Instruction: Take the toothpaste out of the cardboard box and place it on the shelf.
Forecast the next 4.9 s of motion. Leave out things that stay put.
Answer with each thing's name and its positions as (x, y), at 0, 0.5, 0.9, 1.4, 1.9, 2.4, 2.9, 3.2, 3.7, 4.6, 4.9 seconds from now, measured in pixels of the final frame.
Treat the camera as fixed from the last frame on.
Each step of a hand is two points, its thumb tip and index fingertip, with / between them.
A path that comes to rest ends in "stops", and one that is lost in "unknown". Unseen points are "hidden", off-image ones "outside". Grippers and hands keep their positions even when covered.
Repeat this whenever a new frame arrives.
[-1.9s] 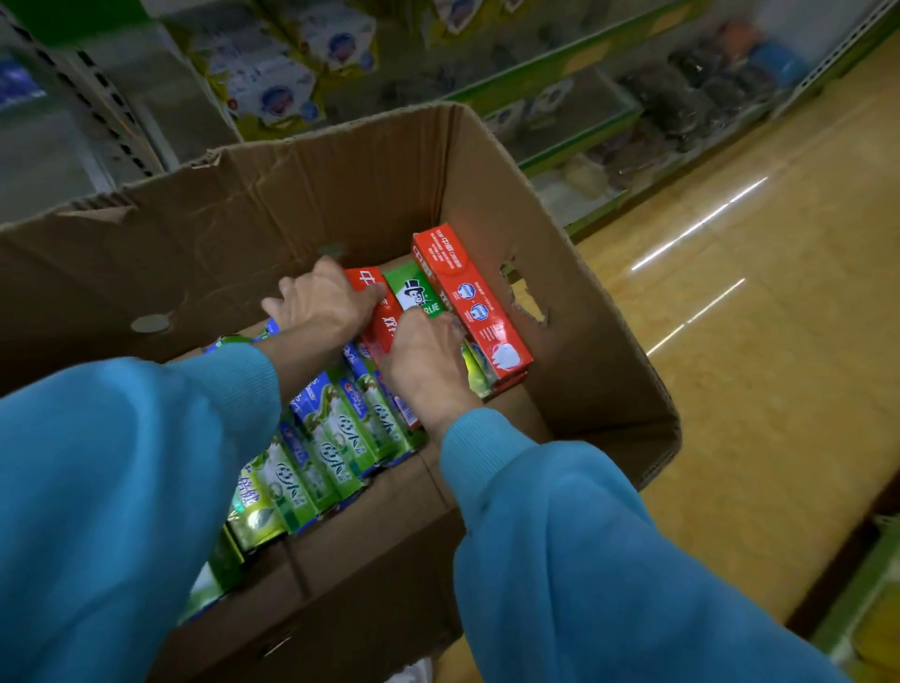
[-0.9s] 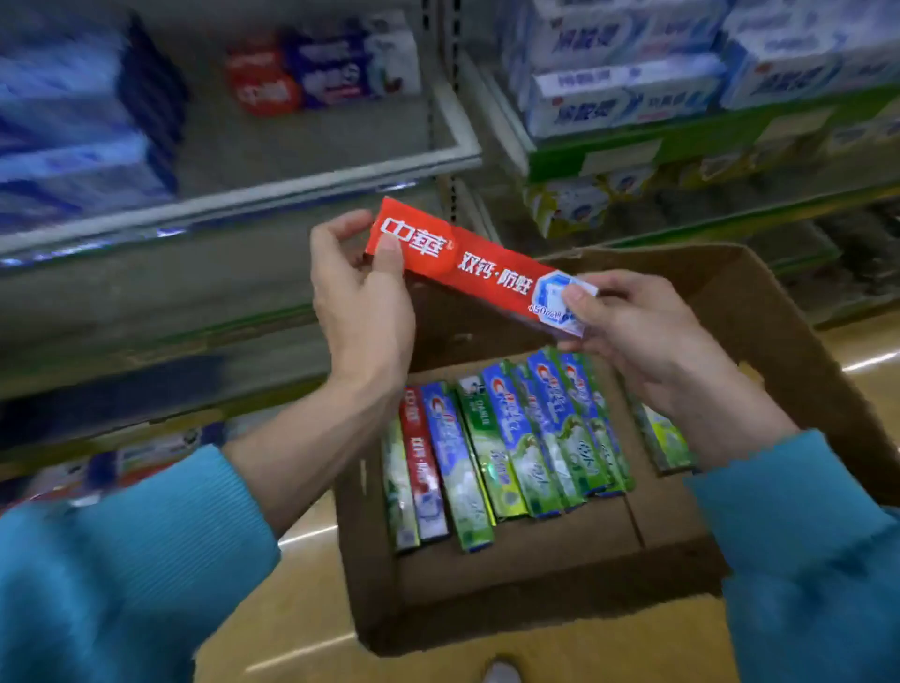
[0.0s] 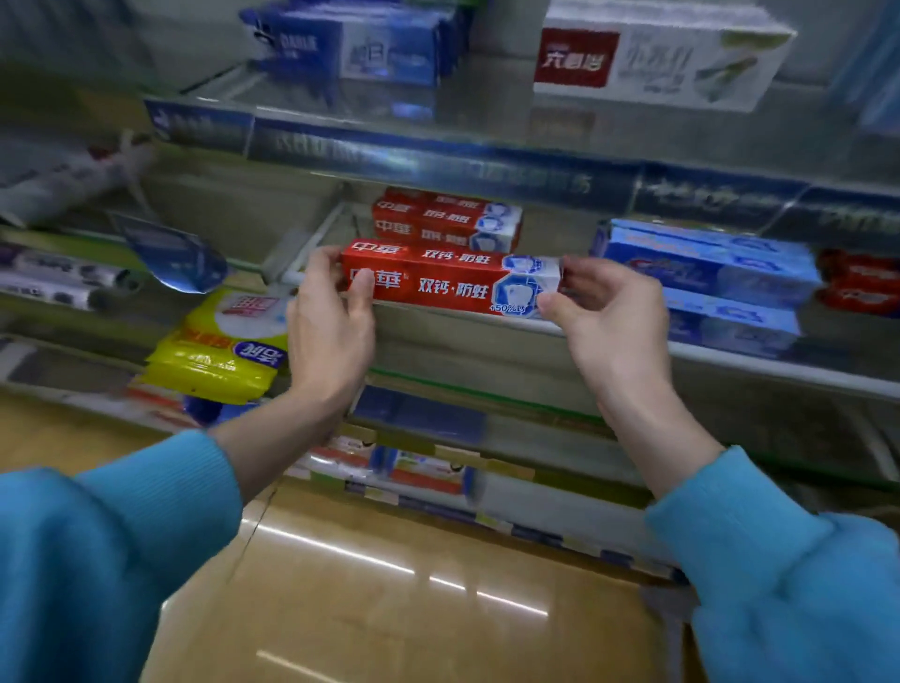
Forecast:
red Zhonghua toothpaste box: (450, 279) (431, 252) (433, 247) (430, 247) (433, 236) stops
red Zhonghua toothpaste box: outside outside outside outside outside outside outside outside outside outside (755, 361)
left hand: (363, 269)/(350, 256) (371, 240)/(361, 228) (380, 238)/(365, 221) (391, 254)/(365, 225) (735, 383)/(700, 368) outside outside outside outside outside (680, 314)/(650, 313)
right hand: (537, 291)/(555, 256) (496, 262)/(496, 244) (494, 257)/(507, 242) (506, 274)/(512, 254) (790, 405)/(795, 391) outside outside outside outside outside outside/(847, 395)

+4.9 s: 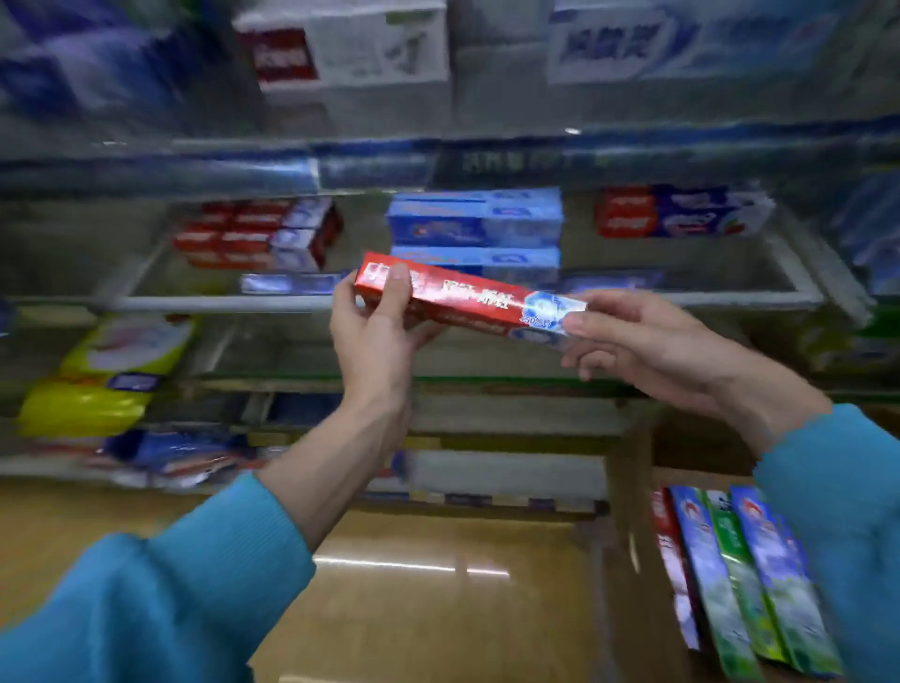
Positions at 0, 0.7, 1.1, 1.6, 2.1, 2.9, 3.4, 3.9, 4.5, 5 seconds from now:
red Zhonghua toothpaste box: (471, 299) (219, 263) (234, 271) stops
left hand: (399, 271)/(388, 274) (119, 241)/(135, 261) (156, 258)/(162, 265) (174, 265)/(170, 258) (229, 298)/(195, 278) (896, 491)/(879, 471) outside outside outside (864, 424)/(836, 394)
right hand: (564, 328)/(554, 313) (275, 259)/(287, 269) (285, 269)/(299, 255) (292, 269)/(312, 268) (343, 284)/(358, 289) outside outside outside outside outside

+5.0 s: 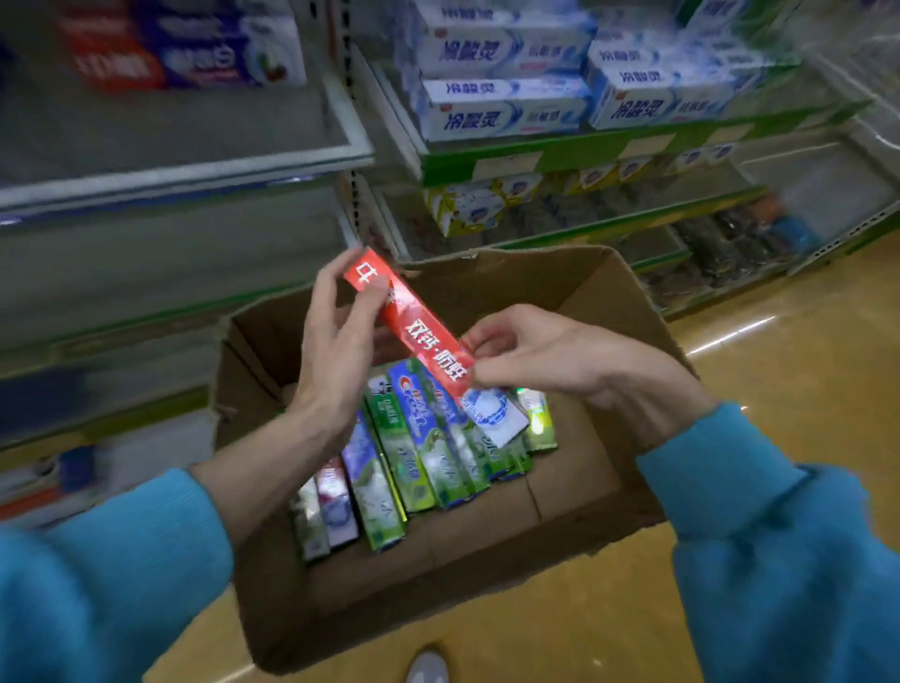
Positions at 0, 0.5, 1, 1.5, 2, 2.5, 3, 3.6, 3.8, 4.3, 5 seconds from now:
red Zhonghua toothpaste box: (433, 345) outside hidden outside outside outside outside stops
blue-green Crest toothpaste box: (370, 479) (370, 479) (370, 479) (370, 479) (370, 479) (370, 479) (370, 479) (370, 479) (370, 479) (363, 464) (305, 364)
left hand: (386, 278)/(372, 253) outside unknown
right hand: (455, 383)/(453, 371) outside outside outside outside outside outside (307, 285)/(300, 302) (401, 346)/(400, 348) (328, 457)/(376, 403) (297, 360)/(319, 330)

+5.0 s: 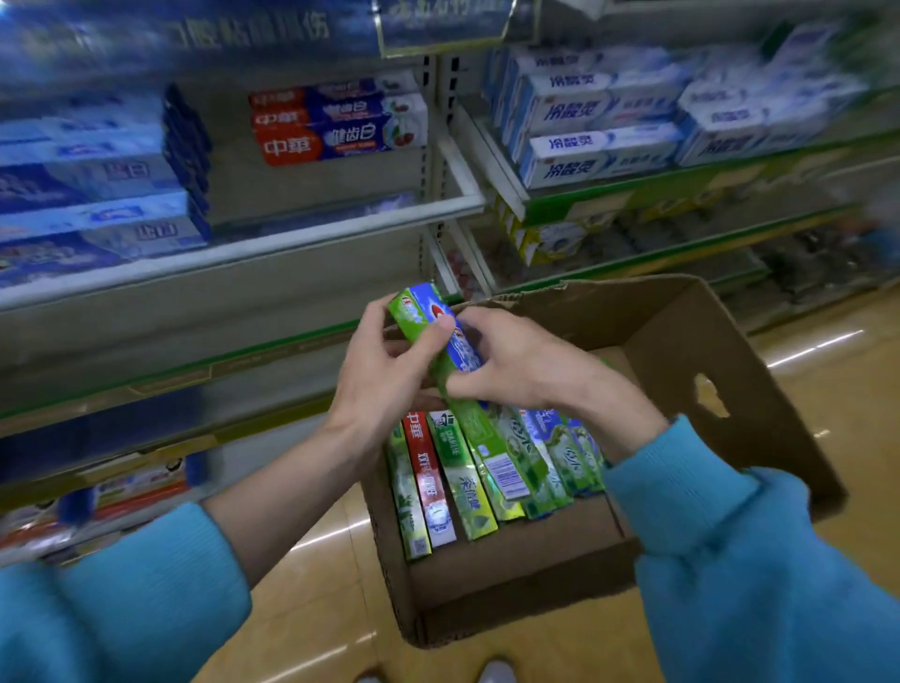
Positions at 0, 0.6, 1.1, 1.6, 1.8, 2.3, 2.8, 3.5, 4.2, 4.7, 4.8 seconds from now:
blue-green Crest toothpaste box: (458, 390) (508, 312) (479, 320) (275, 330) (138, 367) outside outside outside outside stops
left hand: (449, 319)/(425, 306) (437, 291)/(411, 246) (363, 287)/(360, 279) (103, 346)/(116, 326) outside outside outside outside outside (249, 355)/(251, 341) (314, 364)/(314, 348)
right hand: (443, 384)/(455, 359) (591, 347)/(566, 328) (557, 338)/(538, 312) (405, 328)/(389, 275) (283, 346)/(288, 301) (70, 411)/(75, 373) outside (15, 325)/(24, 298) (31, 355)/(42, 320) (272, 390)/(289, 373) (353, 402)/(368, 384)

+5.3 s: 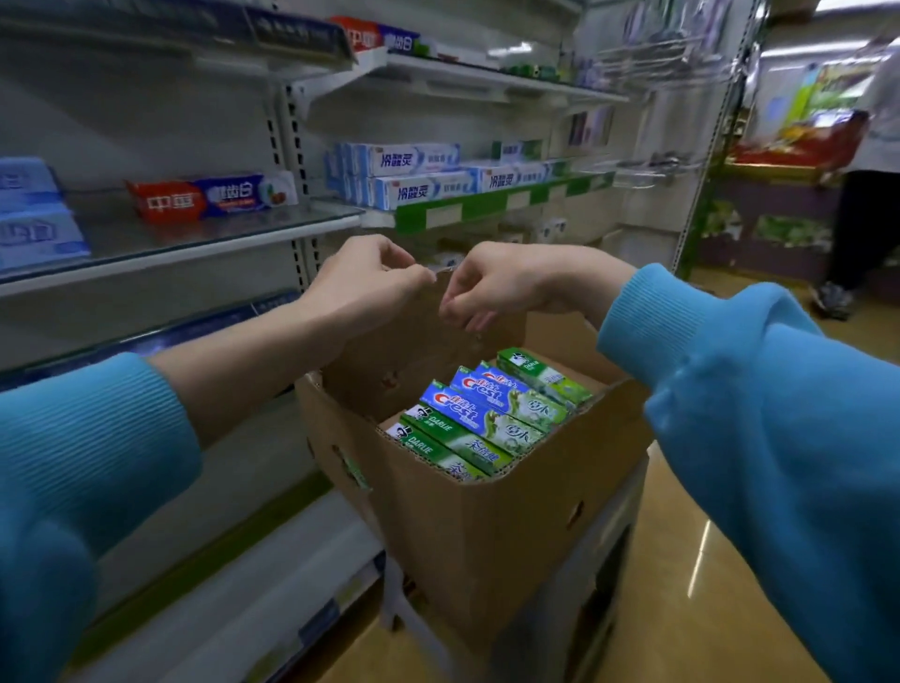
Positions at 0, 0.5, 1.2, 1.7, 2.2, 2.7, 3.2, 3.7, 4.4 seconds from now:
blue-green Crest toothpaste box: (481, 418) (481, 418) (489, 421) (494, 390) (388, 272) outside outside outside outside
left hand: (435, 268)/(421, 265) (466, 302)/(452, 322) (454, 360)/(445, 373) (438, 334)/(433, 339) (309, 257)/(289, 244) outside outside outside outside
right hand: (442, 312)/(447, 315) (466, 346)/(476, 354) (531, 417)/(547, 434) (546, 397)/(555, 405) (461, 257)/(474, 261) outside outside outside outside

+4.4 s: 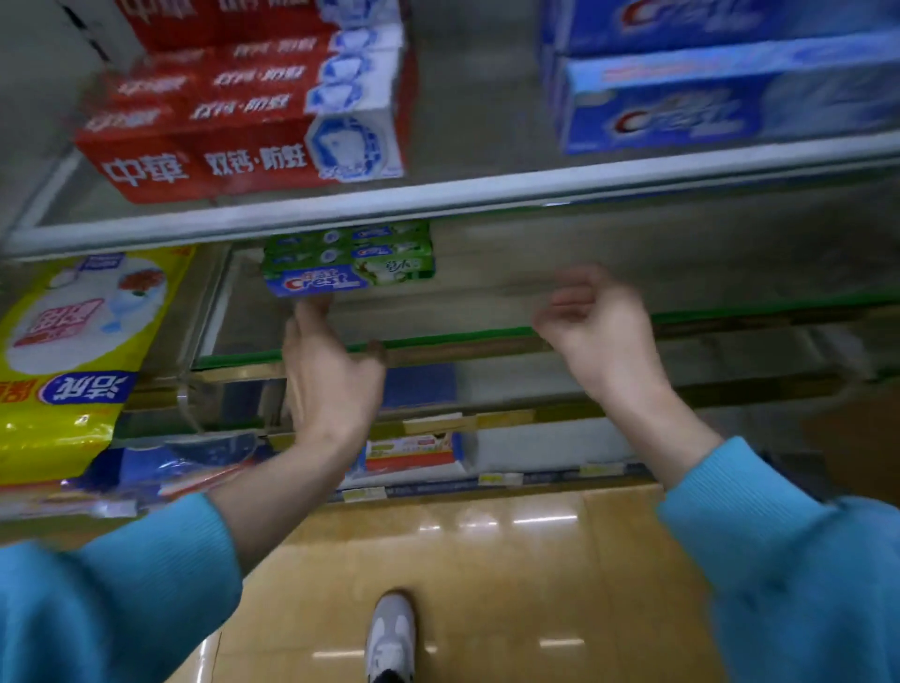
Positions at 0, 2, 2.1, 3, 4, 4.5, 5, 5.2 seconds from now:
blue-green Crest toothpaste box: hidden outside outside outside (329, 309) (347, 285) stops
left hand: (378, 344)/(334, 298) outside outside outside (268, 316)/(249, 292) (290, 296)/(277, 279) (289, 308)/(264, 292) (384, 319)/(372, 313)

